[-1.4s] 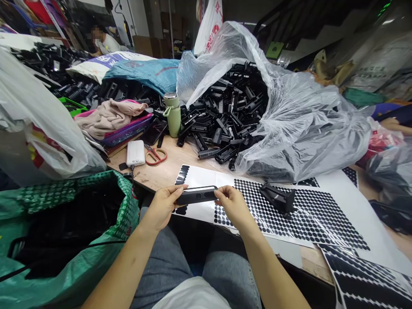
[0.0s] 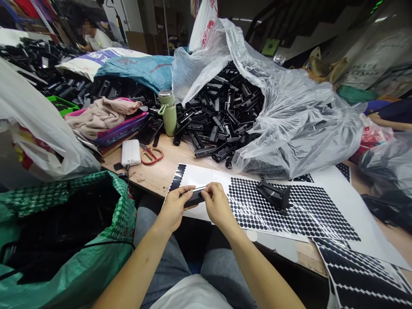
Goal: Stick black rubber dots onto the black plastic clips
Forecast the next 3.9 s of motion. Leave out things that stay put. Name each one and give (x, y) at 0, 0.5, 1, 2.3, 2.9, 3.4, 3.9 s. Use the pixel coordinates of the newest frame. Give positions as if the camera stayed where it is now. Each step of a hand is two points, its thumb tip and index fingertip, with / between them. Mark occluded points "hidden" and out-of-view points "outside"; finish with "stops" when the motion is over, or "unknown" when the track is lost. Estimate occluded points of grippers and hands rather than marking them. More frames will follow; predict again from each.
black plastic clip: (195, 197) (90, 204) hidden hidden hidden hidden hidden
black plastic clip: (205, 151) (205, 151) (205, 150) (181, 186) (186, 197) (187, 199) (193, 194)
left hand: (195, 191)/(195, 187) (112, 199)/(106, 187) (205, 156)/(202, 150) (175, 183)/(181, 183) (188, 188)/(191, 193) (189, 190)/(191, 194) (186, 189)/(192, 192)
right hand: (206, 191)/(204, 195) (198, 194)/(203, 192) (208, 193)/(208, 193) (191, 187)/(193, 192) (195, 192)/(196, 198) (195, 194)/(195, 199) (226, 192)/(225, 194)

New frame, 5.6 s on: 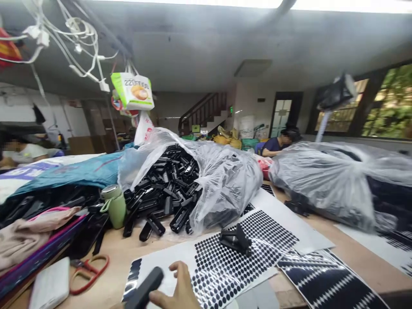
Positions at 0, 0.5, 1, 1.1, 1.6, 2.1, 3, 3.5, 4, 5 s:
black plastic clip: (146, 232) (146, 232) (146, 232) (146, 232) (148, 228) (145, 229) (153, 279) (167, 287) (169, 288) (171, 285)
right hand: (160, 297)/(172, 269) (239, 187)/(244, 180) (220, 182)/(223, 177) (200, 212)/(200, 204) (158, 294)/(159, 291) (151, 308)/outside (168, 265)/(168, 271) (174, 281)/(175, 288) (176, 283)/(177, 290) (201, 256)/(200, 258)

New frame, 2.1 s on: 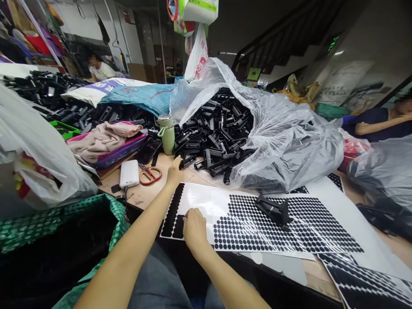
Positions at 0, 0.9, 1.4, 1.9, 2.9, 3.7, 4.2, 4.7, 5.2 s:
black plastic clip: (187, 162) (196, 204) (208, 215) (210, 217) (210, 214) (210, 213) (207, 213) hidden hidden
black plastic clip: hidden (188, 164) (188, 164) (188, 164) (188, 164) (188, 164) (188, 164) (188, 164) (183, 184)
left hand: (183, 167)/(184, 160) (189, 196)/(190, 196) (202, 208)/(204, 210) (204, 211)/(207, 213) (196, 207)/(197, 206) (201, 209)/(204, 206) (196, 208)/(196, 205) (176, 178)/(173, 171) (178, 184)/(178, 188)
right hand: (188, 218)/(186, 217) (211, 201)/(210, 205) (214, 214)/(215, 219) (216, 217)/(216, 222) (233, 203)/(232, 205) (221, 208)/(221, 214) (214, 208)/(217, 209) (210, 218)/(211, 218) (186, 222)/(185, 220)

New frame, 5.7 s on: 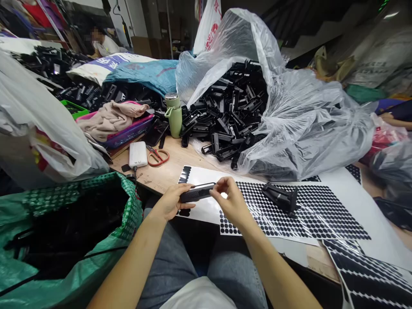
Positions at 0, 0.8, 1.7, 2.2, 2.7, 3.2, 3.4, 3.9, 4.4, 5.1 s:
black plastic clip: (197, 193) (206, 204) (208, 205) (205, 200) (209, 200) (103, 200) hidden hidden hidden hidden
black hinged plastic clip: hidden hidden hidden hidden hidden hidden hidden (224, 148) (163, 165) (179, 181)
left hand: (191, 186)/(194, 185) (199, 195)/(203, 195) (199, 196)/(203, 196) (196, 193)/(199, 193) (203, 192)/(206, 193) (118, 198)/(111, 190) (187, 170)/(182, 162) (219, 152)/(219, 145) (166, 169)/(159, 163) (182, 189)/(179, 179)
right hand: (213, 191)/(218, 187) (224, 200)/(230, 195) (230, 197)/(236, 191) (231, 202)/(232, 206) (218, 197)/(217, 201) (212, 199)/(216, 198) (224, 204)/(227, 203) (237, 209)/(239, 207) (189, 196)/(193, 192) (191, 206)/(188, 208)

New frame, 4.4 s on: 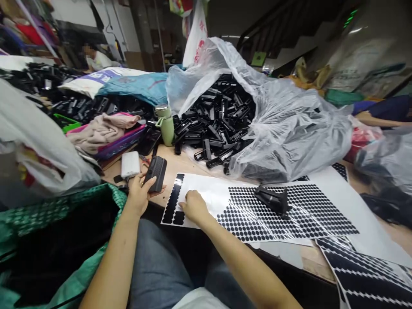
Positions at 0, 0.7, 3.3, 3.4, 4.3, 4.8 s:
black hinged plastic clip: (155, 174) (173, 190) (195, 189) (197, 195) (214, 216) (215, 217)
small strip of black rubber pads: (179, 218) (175, 220) (206, 199) (216, 196) (232, 221) (233, 223)
left hand: (159, 178)/(151, 172) (175, 198)/(172, 188) (195, 198)/(194, 186) (196, 203)/(195, 190) (213, 228)/(214, 209) (215, 228)/(214, 210)
right hand: (182, 204)/(187, 200) (184, 214)/(182, 216) (210, 192)/(213, 200) (219, 190)/(223, 198) (237, 212)/(238, 219) (237, 211)/(238, 219)

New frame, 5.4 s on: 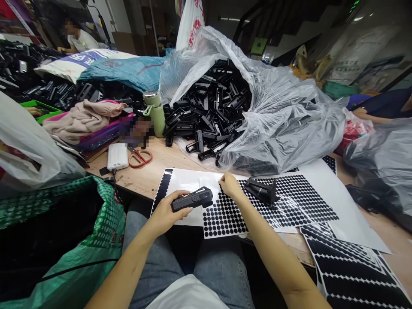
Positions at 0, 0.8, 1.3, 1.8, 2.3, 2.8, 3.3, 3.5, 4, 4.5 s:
black hinged plastic clip: (192, 199) (193, 198) (196, 191) (192, 189) (198, 194) (207, 193) (202, 191) (199, 193) stops
small strip of black rubber pads: (207, 203) (209, 197) (211, 194) (198, 200) (217, 176) (234, 171) (220, 171) (216, 188) hidden hidden
left hand: (192, 208)/(190, 193) (198, 205)/(196, 191) (197, 200)/(194, 187) (194, 197)/(191, 184) (188, 189)/(192, 193) (191, 189)/(190, 181) (197, 189)/(200, 187) (191, 188)/(195, 187) stops
right hand: (220, 179)/(222, 181) (204, 192)/(204, 197) (214, 184)/(217, 190) (207, 196)/(204, 196) (223, 177)/(222, 180) (238, 173)/(238, 175) (228, 172)/(228, 175) (221, 184)/(221, 190) (218, 192)/(218, 196) (218, 192)/(217, 198)

